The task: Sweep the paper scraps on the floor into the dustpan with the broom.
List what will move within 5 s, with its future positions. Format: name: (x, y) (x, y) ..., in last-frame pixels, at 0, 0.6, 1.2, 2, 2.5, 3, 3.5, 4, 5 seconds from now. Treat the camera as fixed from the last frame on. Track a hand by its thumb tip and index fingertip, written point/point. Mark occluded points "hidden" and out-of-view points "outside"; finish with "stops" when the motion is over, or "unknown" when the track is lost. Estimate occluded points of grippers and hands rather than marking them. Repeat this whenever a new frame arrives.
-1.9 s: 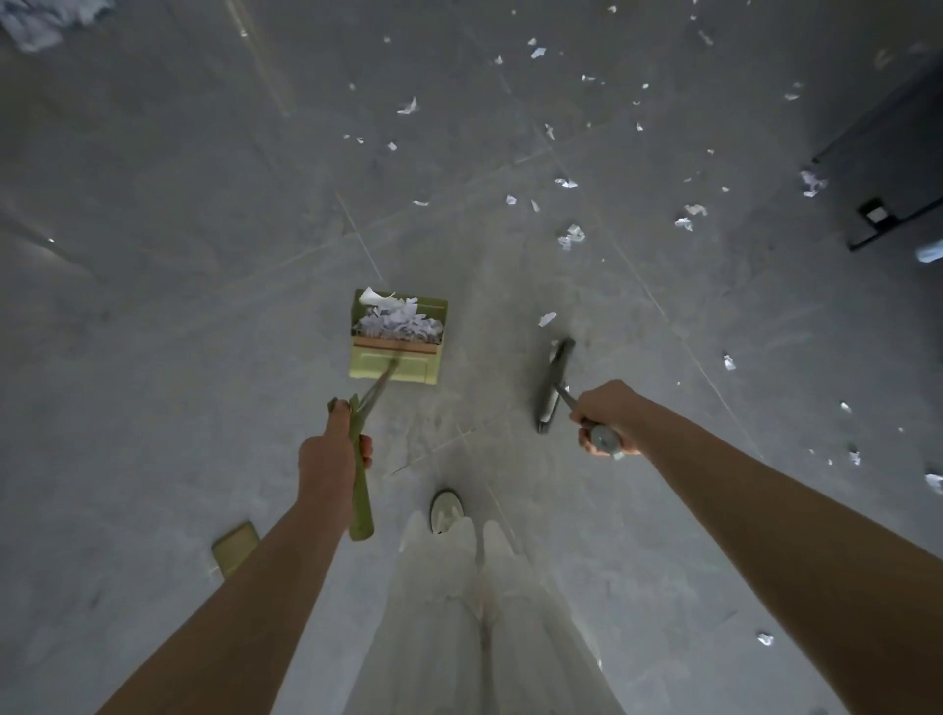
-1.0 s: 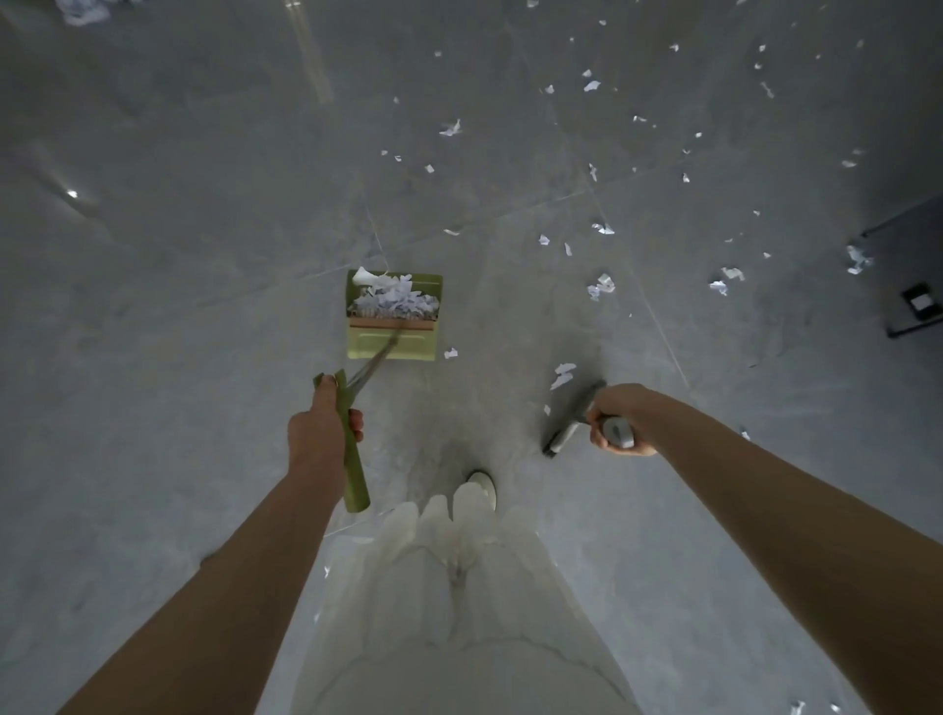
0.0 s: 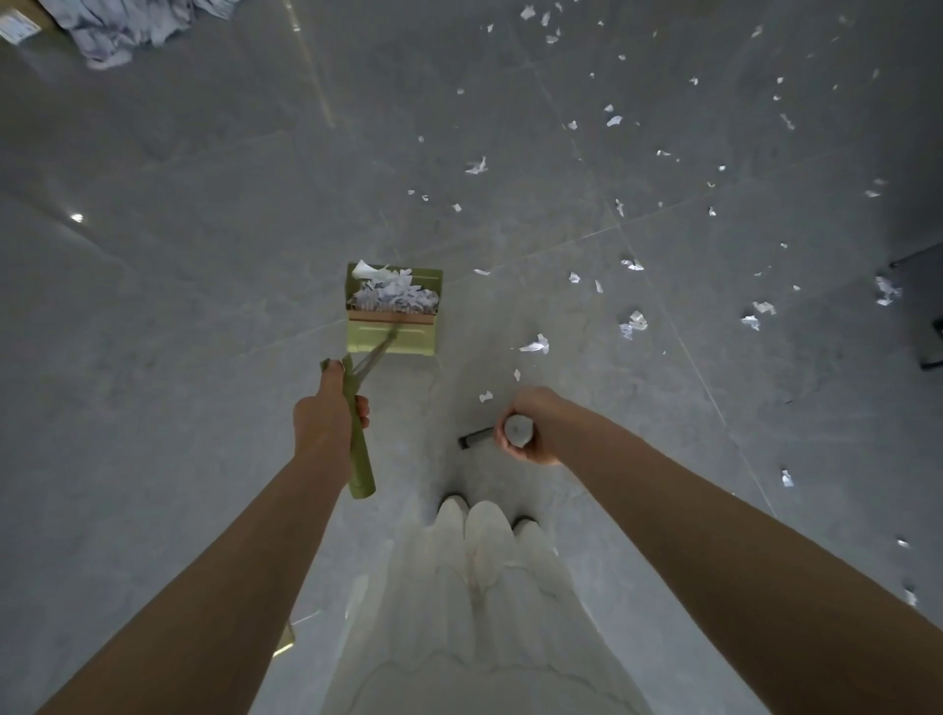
green long-handled dustpan: (390, 335) (382, 299) (470, 216) (488, 128) (415, 65) (367, 59) (331, 46) (333, 10) outside
grey broom: (486, 435) (512, 286) (658, 288) (598, 184) (552, 157) (474, 112) (434, 76) (393, 82) outside
heap of white paper scraps: (393, 293) (384, 261) (472, 178) (490, 92) (419, 30) (370, 26) (330, 13) outside outside
crumpled white paper scrap: (634, 323) (634, 323) (634, 323) (575, 179) (494, 203) stops
left hand: (336, 361)/(355, 382) (330, 326)/(350, 345) (416, 241)/(433, 260) (434, 151)/(450, 170) (372, 87)/(387, 106) (322, 79)/(338, 94) (293, 64)/(309, 82) (294, 30)/(311, 44) outside
right hand: (508, 424)/(503, 414) (553, 346)/(557, 344) (673, 303)/(675, 285) (612, 236)/(620, 223) (550, 196)/(549, 178) (484, 134)/(487, 116) (468, 127)/(473, 114) (463, 120)/(466, 103) (485, 14)/outside

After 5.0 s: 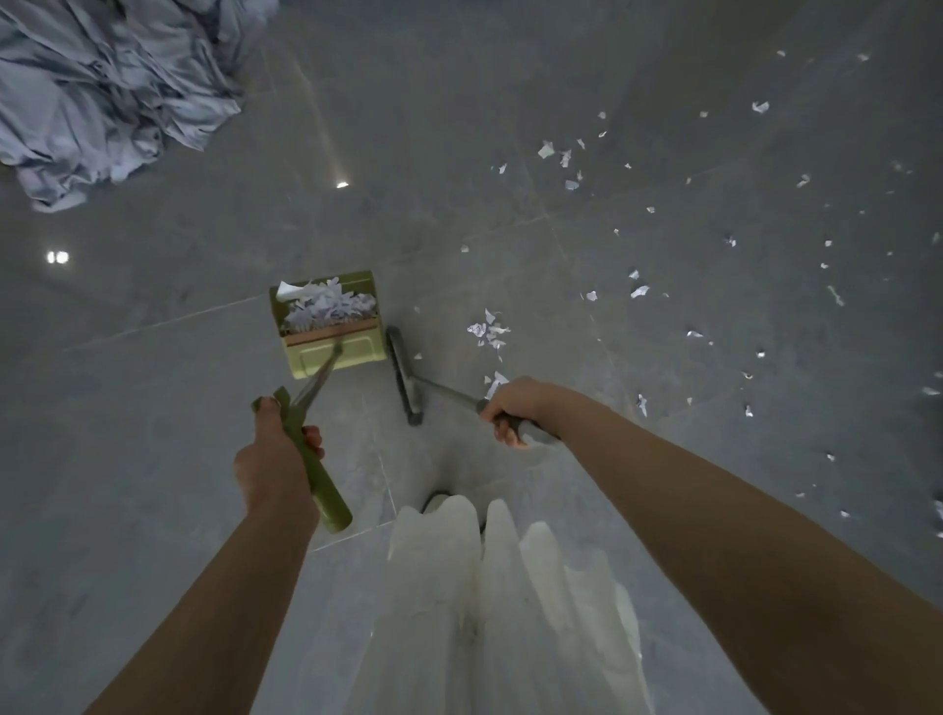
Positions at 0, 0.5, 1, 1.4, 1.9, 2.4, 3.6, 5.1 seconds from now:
green long-handled dustpan: (333, 348) (361, 302) (398, 293) (410, 303) (413, 333) (418, 406) (435, 438) (462, 380)
grey broom: (410, 377) (481, 330) (531, 269) (540, 270) (528, 305) (528, 360) (502, 428) (541, 355)
heap of white paper scraps: (327, 307) (363, 263) (403, 257) (419, 269) (429, 303) (440, 380) (459, 414) (482, 350)
left hand: (272, 395)/(290, 415) (303, 337)/(320, 355) (328, 332)/(344, 349) (336, 344)/(351, 360) (325, 376)/(336, 408) (309, 429)/(304, 473) (368, 415)/(355, 449) (387, 384)/(396, 409)
right hand: (492, 424)/(497, 414) (547, 379)/(551, 375) (583, 328)/(586, 320) (581, 340)/(579, 351) (597, 384)/(605, 384) (613, 452)/(621, 448) (548, 536)/(554, 538) (573, 478)/(573, 486)

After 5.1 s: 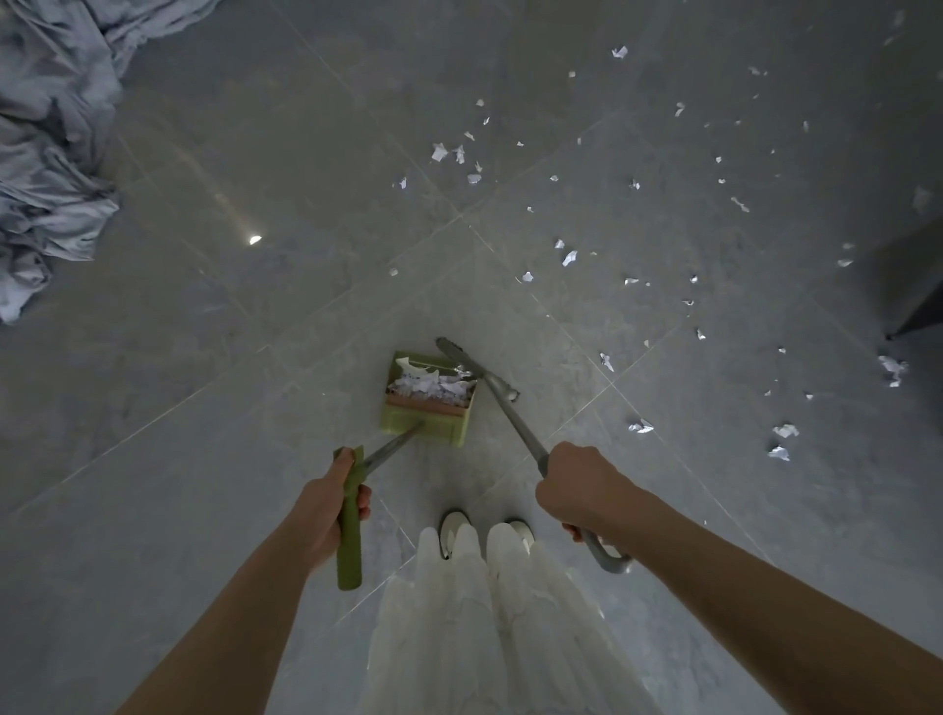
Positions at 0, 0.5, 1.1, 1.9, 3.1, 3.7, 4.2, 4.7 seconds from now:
green long-handled dustpan: (424, 420) (422, 398) (432, 381) (480, 314) (412, 156) (372, 105) (386, 71) (364, 6)
grey broom: (486, 377) (502, 349) (492, 344) (685, 373) (548, 187) (515, 139) (507, 96) (432, 51)
heap of white paper scraps: (433, 385) (430, 362) (438, 345) (488, 279) (417, 125) (375, 72) (386, 41) outside
left hand: (353, 451)/(370, 471) (362, 430)/(376, 446) (374, 413)/(386, 431) (421, 339)/(433, 351) (352, 177)/(361, 185) (320, 121)/(329, 130) (331, 83)/(343, 88) (314, 21)/(326, 24)
right hand: (551, 481)/(554, 490) (567, 467)/(571, 472) (563, 471)/(568, 480) (701, 447)/(701, 451) (554, 224)/(562, 208) (528, 181)/(532, 167) (534, 133)/(541, 118) (498, 94)/(500, 83)

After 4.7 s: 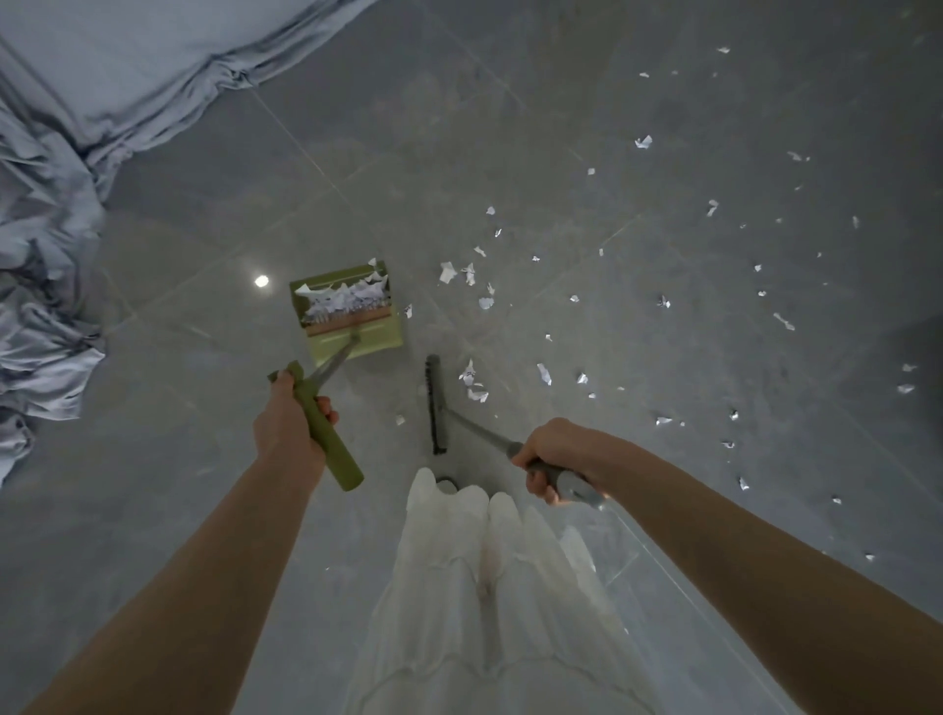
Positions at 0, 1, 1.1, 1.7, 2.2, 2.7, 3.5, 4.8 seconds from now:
green long-handled dustpan: (354, 335) (367, 266) (380, 255) (430, 210) (433, 191) (393, 157) (334, 80) (322, 66)
grey broom: (441, 407) (497, 300) (510, 285) (524, 314) (551, 229) (586, 220) (449, 119) (418, 100)
heap of white paper scraps: (343, 299) (360, 234) (373, 223) (425, 175) (428, 158) (391, 125) (338, 49) (323, 37)
cluster of white paper scraps: (467, 277) (467, 277) (467, 277) (467, 277) (467, 277) (467, 277) (421, 111) (431, 79)
left hand: (291, 371)/(306, 377) (307, 294)/(321, 298) (321, 283)/(334, 286) (373, 238)/(386, 242) (385, 215)/(397, 221) (344, 175)/(354, 181) (281, 91)/(288, 97) (265, 67)/(271, 74)
right hand: (527, 468)/(530, 463) (579, 363)/(585, 364) (594, 352)/(603, 352) (639, 337)/(642, 333) (635, 299)/(643, 303) (599, 274)/(599, 259) (477, 166)/(482, 162) (451, 161)/(452, 163)

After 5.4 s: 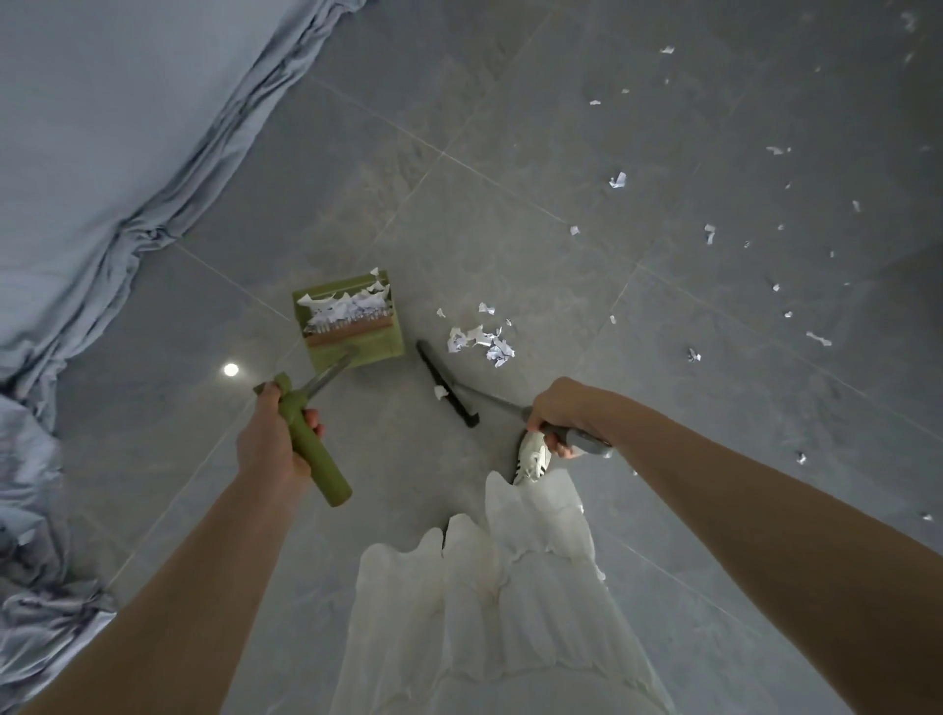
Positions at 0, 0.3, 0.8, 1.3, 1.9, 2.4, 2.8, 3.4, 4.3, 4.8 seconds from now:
green long-handled dustpan: (352, 345) (385, 289) (428, 225) (414, 186) (409, 177) (445, 174) (473, 191) (505, 233) (515, 245) (514, 248)
grey broom: (452, 385) (518, 297) (541, 256) (489, 211) (523, 200) (593, 218) (642, 238) (626, 226) (613, 214) (572, 216)
heap of white paper scraps: (346, 308) (378, 254) (422, 190) (410, 150) (410, 144) (453, 140) (490, 164) (528, 220) (538, 232) (535, 236)
cluster of white paper scraps: (485, 342) (528, 298) (554, 214) (554, 214) (554, 214) (578, 207) (588, 214) (595, 212) (591, 208) hidden
left hand: (280, 381)/(291, 386) (320, 327)/(333, 331) (360, 261)/(373, 265) (339, 218)/(352, 220) (336, 199)/(348, 202) (373, 189)/(381, 199) (392, 194)/(395, 212) (421, 210)/(407, 245) (473, 211)/(457, 241) (473, 221)/(461, 250)
right hand: (538, 428)/(543, 427) (597, 346)/(602, 336) (626, 300)/(631, 289) (553, 254)/(560, 240) (574, 244)/(578, 238) (643, 277)/(657, 269) (664, 282)/(674, 267) (673, 293)/(679, 281) (617, 294)/(622, 285) (594, 302)/(598, 295)

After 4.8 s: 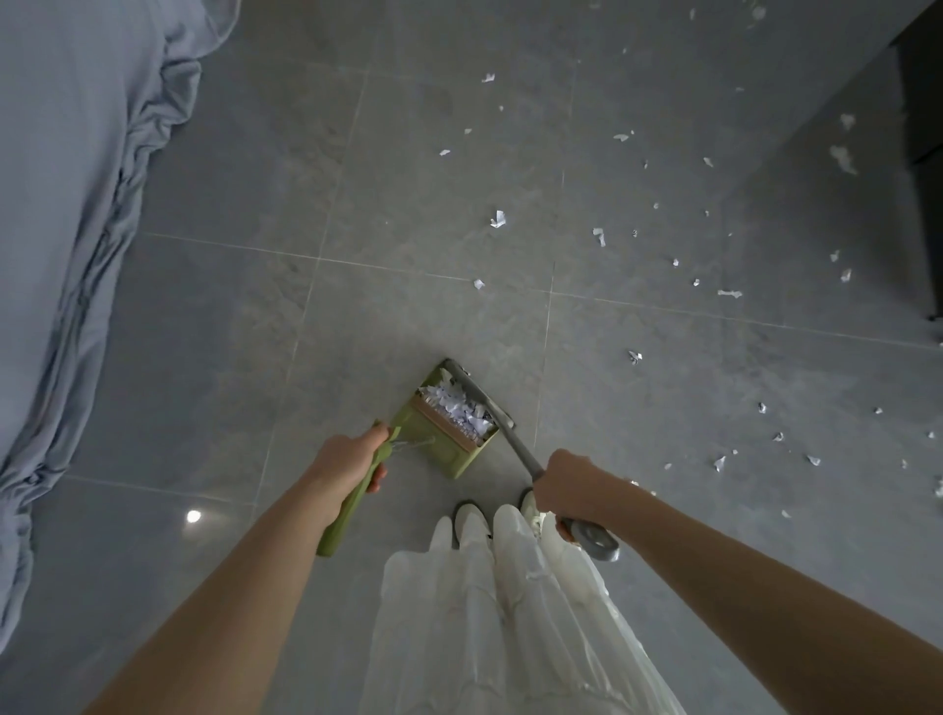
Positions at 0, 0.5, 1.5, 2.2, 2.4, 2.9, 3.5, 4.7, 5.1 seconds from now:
green long-handled dustpan: (441, 431) (438, 406) (434, 372) (395, 312) (385, 290) (380, 234) (365, 167) (416, 51) (414, 29)
grey broom: (488, 405) (471, 379) (478, 325) (503, 279) (521, 268) (555, 249) (483, 165) (605, 101) (544, 51)
heap of white paper scraps: (457, 408) (438, 375) (438, 336) (397, 276) (385, 255) (376, 200) (362, 136) (417, 19) outside
left hand: (387, 425)/(387, 457) (383, 431)/(391, 459) (382, 424)/(395, 440) (356, 370)/(368, 382) (346, 344)/(357, 356) (336, 283)/(347, 290) (306, 205)/(319, 208) (351, 80)/(362, 76) (364, 61)/(375, 59)
right hand: (549, 490)/(552, 496) (565, 466)/(575, 477) (562, 428)/(571, 438) (570, 378)/(570, 388) (573, 355)/(572, 361) (569, 287)/(571, 282) (480, 186)/(485, 170) (605, 135)/(606, 121) (569, 91)/(577, 74)

